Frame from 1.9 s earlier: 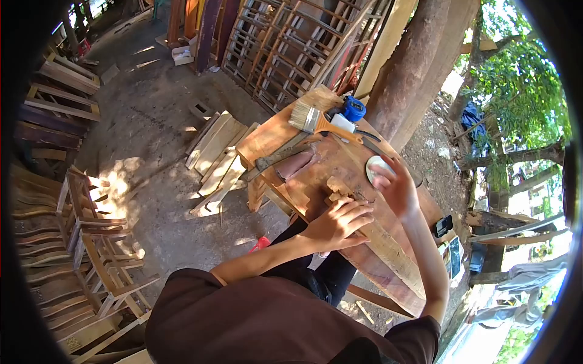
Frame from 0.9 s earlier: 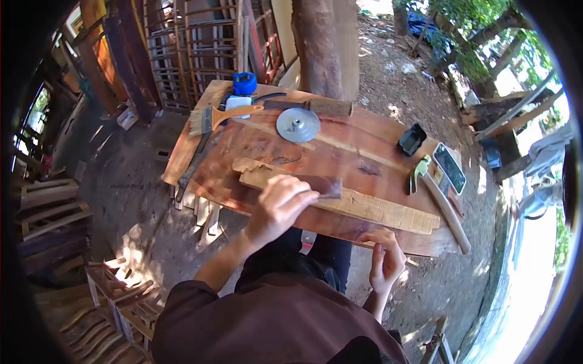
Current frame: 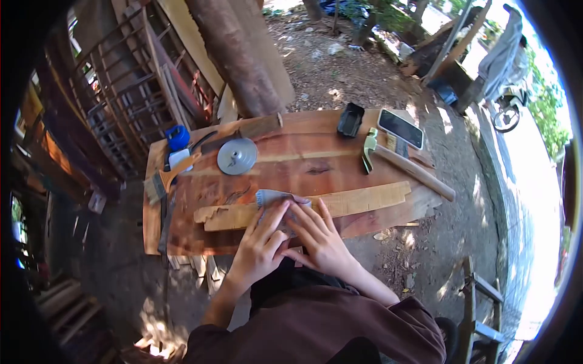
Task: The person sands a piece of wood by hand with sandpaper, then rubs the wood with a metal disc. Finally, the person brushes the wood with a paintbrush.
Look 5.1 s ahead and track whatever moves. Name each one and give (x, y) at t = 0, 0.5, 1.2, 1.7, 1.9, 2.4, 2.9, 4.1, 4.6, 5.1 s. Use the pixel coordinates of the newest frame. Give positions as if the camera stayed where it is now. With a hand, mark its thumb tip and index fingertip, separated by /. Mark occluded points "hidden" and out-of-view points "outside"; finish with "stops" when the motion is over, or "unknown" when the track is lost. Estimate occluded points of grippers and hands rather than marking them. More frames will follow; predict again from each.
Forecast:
folded sheet of sandpaper: (281, 201) (301, 197) (242, 204) (344, 196) (287, 197) (321, 188) (257, 192) (254, 204) (321, 204) (276, 215)
left hand: (290, 242)/(284, 238) (307, 232)/(305, 223) (261, 237)/(250, 220) (353, 246)/(343, 227) (305, 240)/(290, 226) (331, 216)/(327, 205) (260, 213)/(259, 191) (263, 227)/(259, 215) (330, 232)/(323, 231) (287, 239)/(281, 240)
right hand: (286, 250)/(293, 216) (307, 234)/(306, 210) (256, 236)/(250, 218) (340, 230)/(343, 213) (295, 234)/(291, 215) (329, 221)/(326, 204) (270, 224)/(263, 209) (273, 236)/(262, 219) (329, 236)/(326, 219) (293, 246)/(285, 228)

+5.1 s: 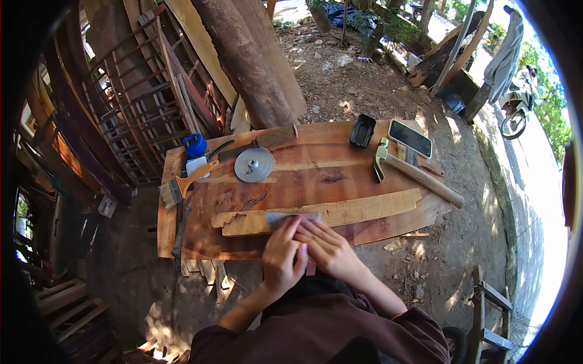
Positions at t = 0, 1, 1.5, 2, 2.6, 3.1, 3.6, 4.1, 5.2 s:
folded sheet of sandpaper: (292, 220) (321, 199) (288, 198) (337, 188) (258, 204) (340, 195) (301, 201) (305, 207) (311, 212)
left hand: (304, 243)/(298, 244) (332, 220)/(326, 215) (294, 213)/(290, 199) (343, 207)/(342, 192) (261, 219)/(259, 206) (345, 217)/(341, 209) (306, 220)/(304, 201) (310, 230)/(305, 231) (313, 243)/(312, 236)
right hand: (308, 250)/(301, 232) (335, 230)/(330, 215) (301, 229)/(296, 212) (347, 217)/(345, 204) (271, 233)/(264, 218) (345, 226)/(345, 209) (312, 236)/(309, 219) (314, 244)/(309, 224) (319, 247)/(315, 226)

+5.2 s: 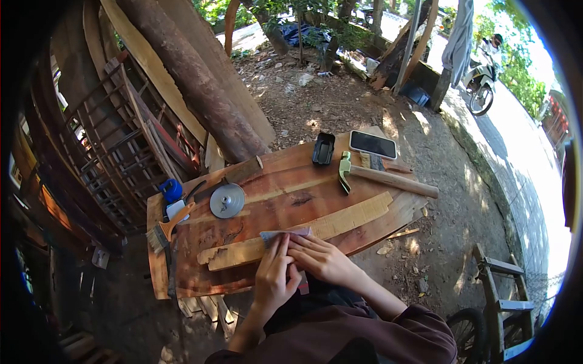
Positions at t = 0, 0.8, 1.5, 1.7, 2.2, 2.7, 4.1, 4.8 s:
folded sheet of sandpaper: (284, 236) (313, 230) (317, 233) (302, 236) (290, 232) (285, 235) (312, 213) (261, 231)
left hand: (291, 263)/(290, 258) (322, 255)/(317, 251) (326, 257)/(322, 252) (311, 258)/(305, 256) (300, 255)/(295, 250) (295, 258)/(289, 252) (325, 227)/(317, 215) (271, 242)/(261, 229)
right hand: (298, 266)/(290, 248) (324, 257)/(317, 241) (326, 260)/(321, 245) (311, 266)/(305, 248) (302, 261)/(295, 243) (299, 263)/(290, 247) (329, 241)/(323, 228) (283, 260)/(271, 245)

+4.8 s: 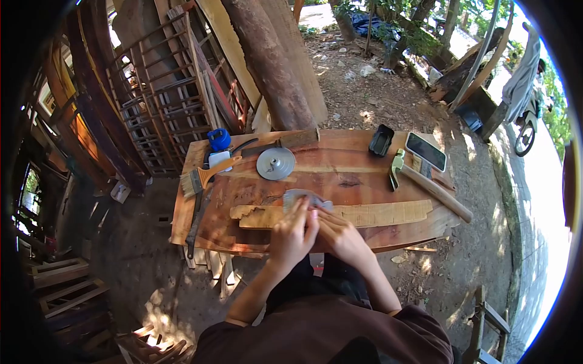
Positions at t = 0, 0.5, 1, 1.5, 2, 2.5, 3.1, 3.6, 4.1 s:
folded sheet of sandpaper: (306, 201) (339, 199) (349, 197) (302, 200) (387, 205) (280, 206) (366, 195) (337, 194) (317, 199)
left hand: (314, 214)/(307, 199) (346, 214)/(343, 201) (357, 208)/(353, 199) (301, 212)/(301, 200) (394, 219)/(391, 209) (282, 220)/(280, 205) (369, 207)/(367, 198) (339, 205)/(337, 194) (311, 208)/(313, 199)
right hand: (319, 236)/(312, 218) (344, 236)/(341, 217) (357, 231)/(355, 216) (309, 237)/(302, 216) (388, 236)/(388, 224) (291, 242)/(281, 222) (368, 229)/(366, 212) (342, 228)/(338, 209) (317, 233)/(312, 212)

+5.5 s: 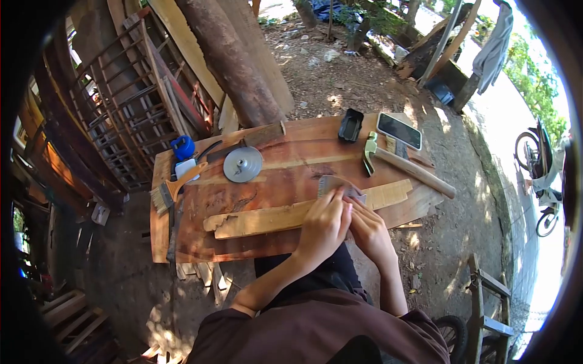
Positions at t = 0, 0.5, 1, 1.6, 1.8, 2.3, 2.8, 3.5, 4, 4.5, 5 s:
folded sheet of sandpaper: (341, 189) (267, 198) (350, 190) (323, 200) (357, 193) (269, 202) (307, 193) (330, 191) (237, 209) (244, 209) (322, 193)
left hand: (347, 205)/(341, 189) (269, 213)/(264, 198) (356, 210)/(352, 192) (330, 224)/(323, 208) (361, 216)/(358, 193) (275, 222)/(265, 205) (311, 214)/(305, 195) (340, 215)/(333, 196) (246, 229)/(233, 212) (250, 229)/(241, 213) (335, 216)/(325, 193)
right hand: (347, 223)/(345, 208) (282, 232)/(270, 212) (355, 223)/(353, 208) (335, 233)/(327, 220) (361, 226)/(358, 212) (286, 237)/(275, 219) (318, 228)/(311, 215) (343, 218)/(336, 207) (256, 241)/(245, 228) (263, 243)/(251, 228) (338, 225)/(331, 211)

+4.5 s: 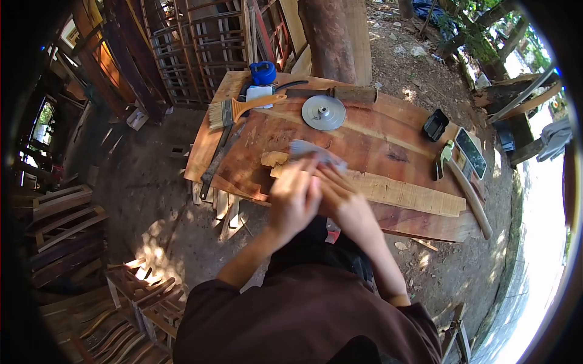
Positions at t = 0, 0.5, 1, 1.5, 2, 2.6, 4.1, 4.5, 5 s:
folded sheet of sandpaper: (317, 157) (399, 175) (369, 171) (457, 193) (466, 197) (456, 191) (460, 187) (407, 173) (408, 169)
left hand: (315, 180)/(312, 160) (403, 202)/(404, 176) (367, 197)/(367, 170) (440, 224)/(450, 204) (367, 200)/(371, 170) (366, 198)/(369, 168) (369, 163)/(359, 161) (367, 159)/(358, 159) (367, 157)/(355, 159)
right hand: (321, 199)/(316, 179) (398, 212)/(398, 196) (364, 211)/(364, 191) (445, 215)/(451, 200) (452, 212)/(455, 200) (445, 214)/(449, 200) (451, 205)/(453, 194) (400, 196)/(403, 179) (399, 195)/(399, 178)

